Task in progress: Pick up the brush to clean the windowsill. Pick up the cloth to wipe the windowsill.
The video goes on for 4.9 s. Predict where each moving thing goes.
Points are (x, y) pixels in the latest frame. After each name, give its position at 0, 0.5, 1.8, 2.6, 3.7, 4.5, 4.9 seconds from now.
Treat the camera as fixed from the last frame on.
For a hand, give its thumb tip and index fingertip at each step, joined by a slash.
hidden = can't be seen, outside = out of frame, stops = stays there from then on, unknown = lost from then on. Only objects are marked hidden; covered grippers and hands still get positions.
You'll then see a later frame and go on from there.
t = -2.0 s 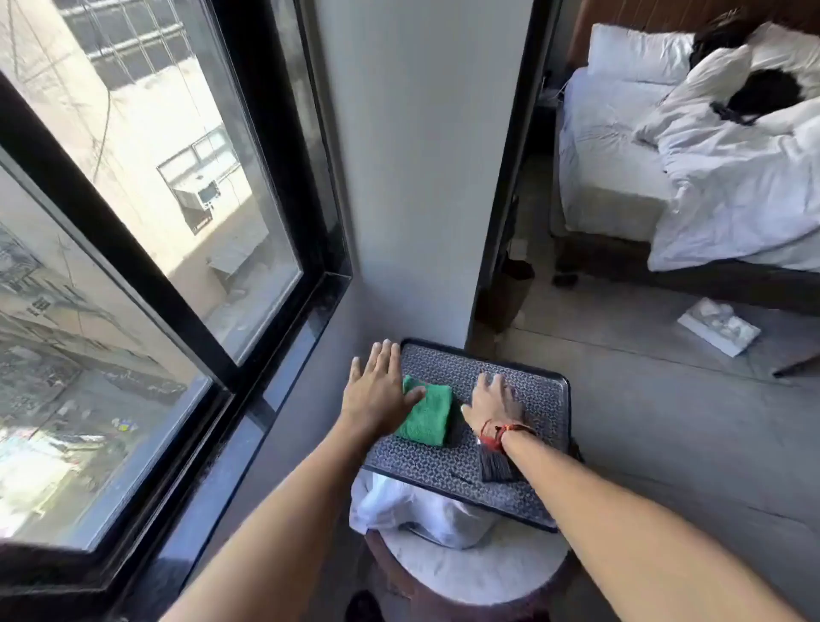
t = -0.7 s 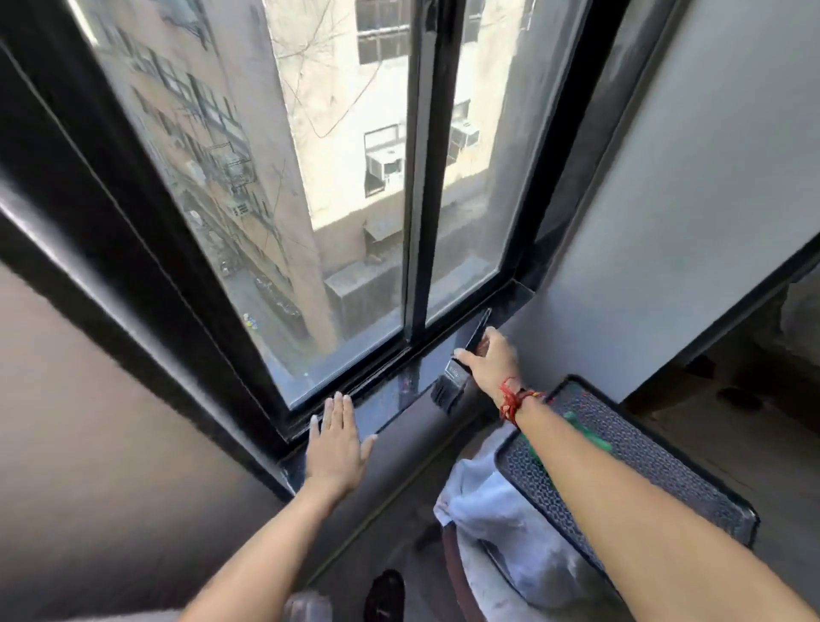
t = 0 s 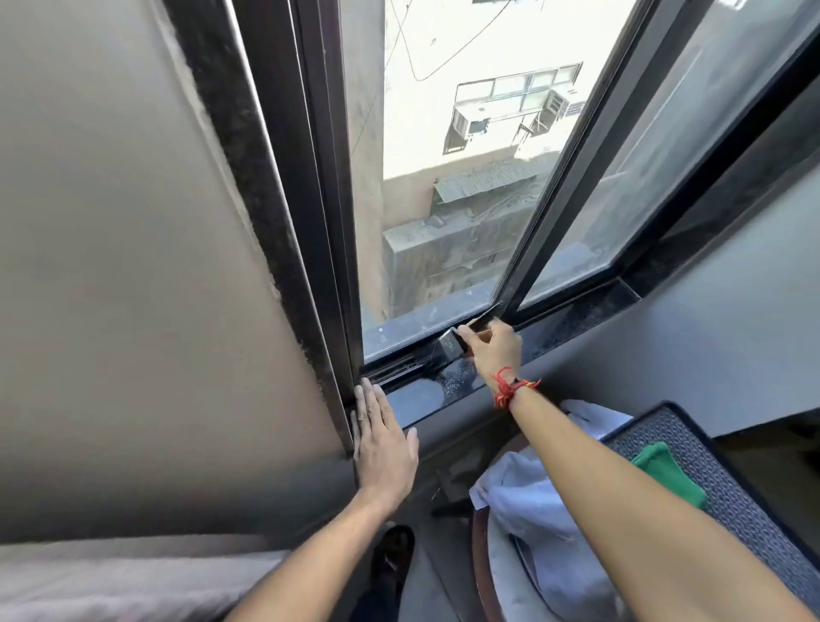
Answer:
black paintbrush with metal band: (459, 337) (491, 321) (461, 330) (551, 334) (544, 326) stops
folded green cloth: (669, 475) (669, 475) (669, 475) (669, 475) (702, 482) (667, 427) (496, 337)
left hand: (414, 426)/(369, 388) (415, 440)/(374, 402) (413, 444)/(378, 402) (511, 383)/(502, 347) (468, 422)/(456, 376) (421, 437)/(395, 394) (415, 447)/(376, 410)
right hand: (458, 324)/(476, 343) (486, 312)/(489, 320) (453, 330)/(457, 337) (556, 327)/(562, 329) (645, 463)/(672, 459) (637, 411)/(663, 418) (502, 354)/(504, 326)

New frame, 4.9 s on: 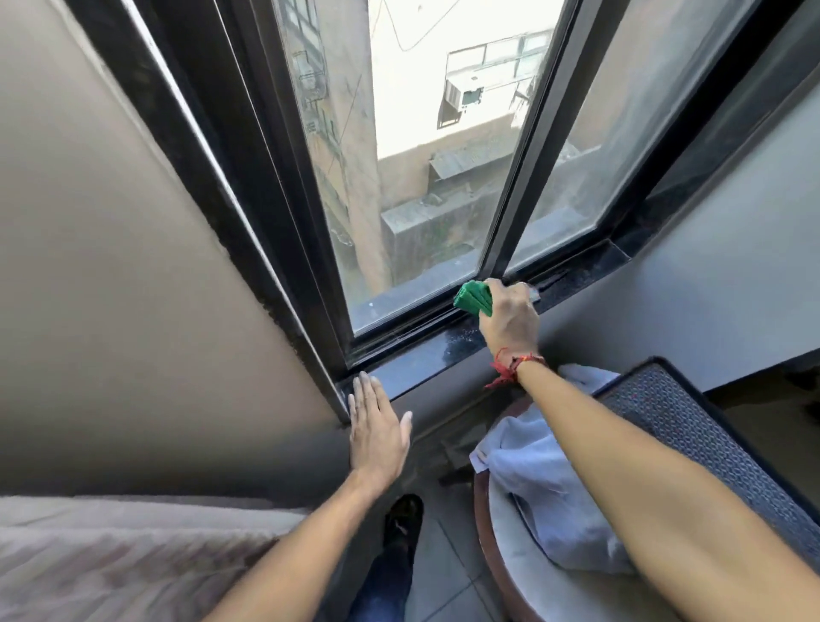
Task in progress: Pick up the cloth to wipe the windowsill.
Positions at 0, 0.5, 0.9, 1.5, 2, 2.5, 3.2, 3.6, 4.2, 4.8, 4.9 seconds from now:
folded green cloth: (475, 299) (443, 308) (389, 342) (443, 307) (396, 338) (461, 333) (406, 372) (381, 374) (419, 357) (485, 319) (486, 318)
left hand: (408, 412)/(369, 380) (407, 415)/(371, 380) (405, 415)/(369, 380) (407, 418)/(368, 381) (405, 417)/(369, 381) (407, 418)/(369, 381) (389, 405)/(383, 359) (391, 407)/(391, 370) (425, 408)/(426, 352) (489, 372)/(492, 316) (490, 371)/(493, 315)
right hand: (488, 318)/(489, 291) (448, 334)/(454, 315) (396, 360)/(399, 340) (444, 327)/(450, 306) (404, 356)/(401, 338) (464, 363)/(457, 328) (438, 391)/(403, 364) (442, 401)/(407, 363) (484, 369)/(467, 339) (533, 283)/(538, 294) (528, 281)/(536, 288)

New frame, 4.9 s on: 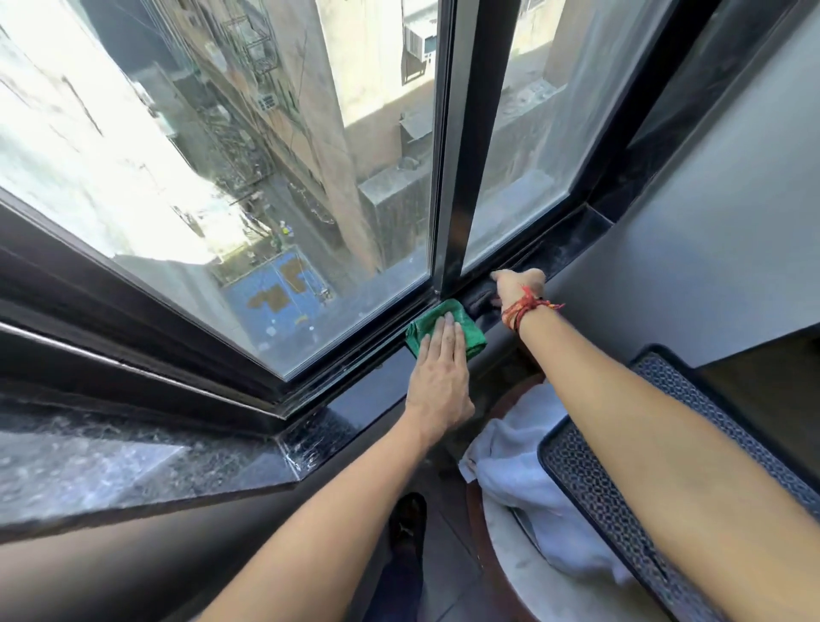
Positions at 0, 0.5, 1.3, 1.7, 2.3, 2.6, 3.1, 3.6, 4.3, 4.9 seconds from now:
black paintbrush with metal band: (497, 289) (474, 297) (343, 406) stops
folded green cloth: (445, 330) (448, 347) (448, 347) (444, 336) (496, 296) (538, 261) (576, 228) (502, 289) (511, 313) (654, 445)
left hand: (458, 391)/(454, 324) (435, 375)/(421, 322) (361, 468)/(325, 424) (392, 438)/(359, 394) (459, 362)/(440, 326) (467, 350)/(452, 314) (448, 348)/(454, 310) (451, 346)/(453, 309) (468, 341)/(479, 298) (601, 466)/(624, 425)
right hand: (493, 274)/(503, 281) (468, 301)/(484, 285) (345, 399)/(351, 414) (412, 356)/(418, 334) (485, 312)/(478, 300) (538, 277)/(526, 268) (592, 233)/(575, 229) (491, 314)/(479, 296) (518, 308)/(519, 310) (673, 447)/(675, 449)

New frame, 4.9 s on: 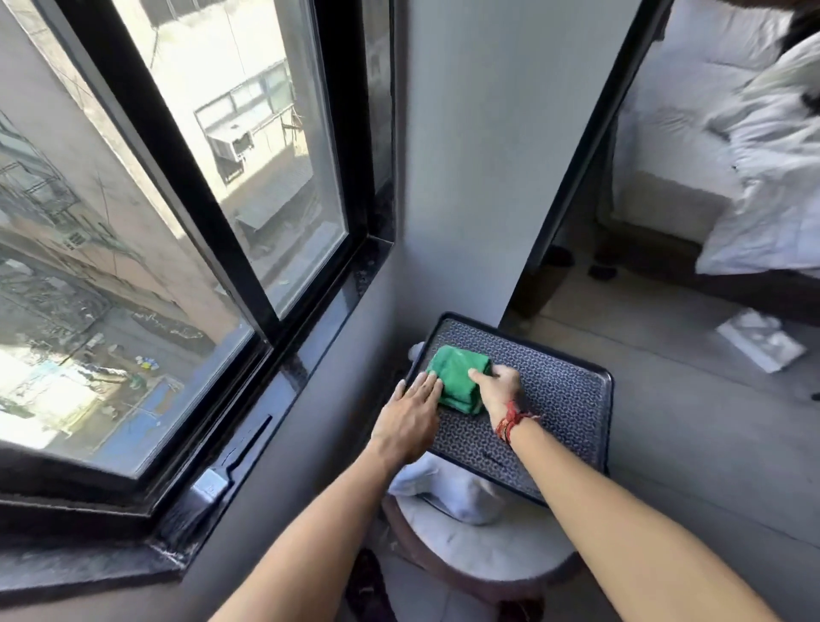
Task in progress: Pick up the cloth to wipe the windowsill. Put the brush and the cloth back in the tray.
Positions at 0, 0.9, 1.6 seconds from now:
black paintbrush with metal band: (218, 478) (235, 464) (243, 482)
left hand: (430, 411)/(435, 375) (248, 493)/(201, 470) (270, 530)/(215, 501)
right hand: (470, 374)/(476, 376) (255, 434)/(261, 437) (257, 450)/(265, 421)

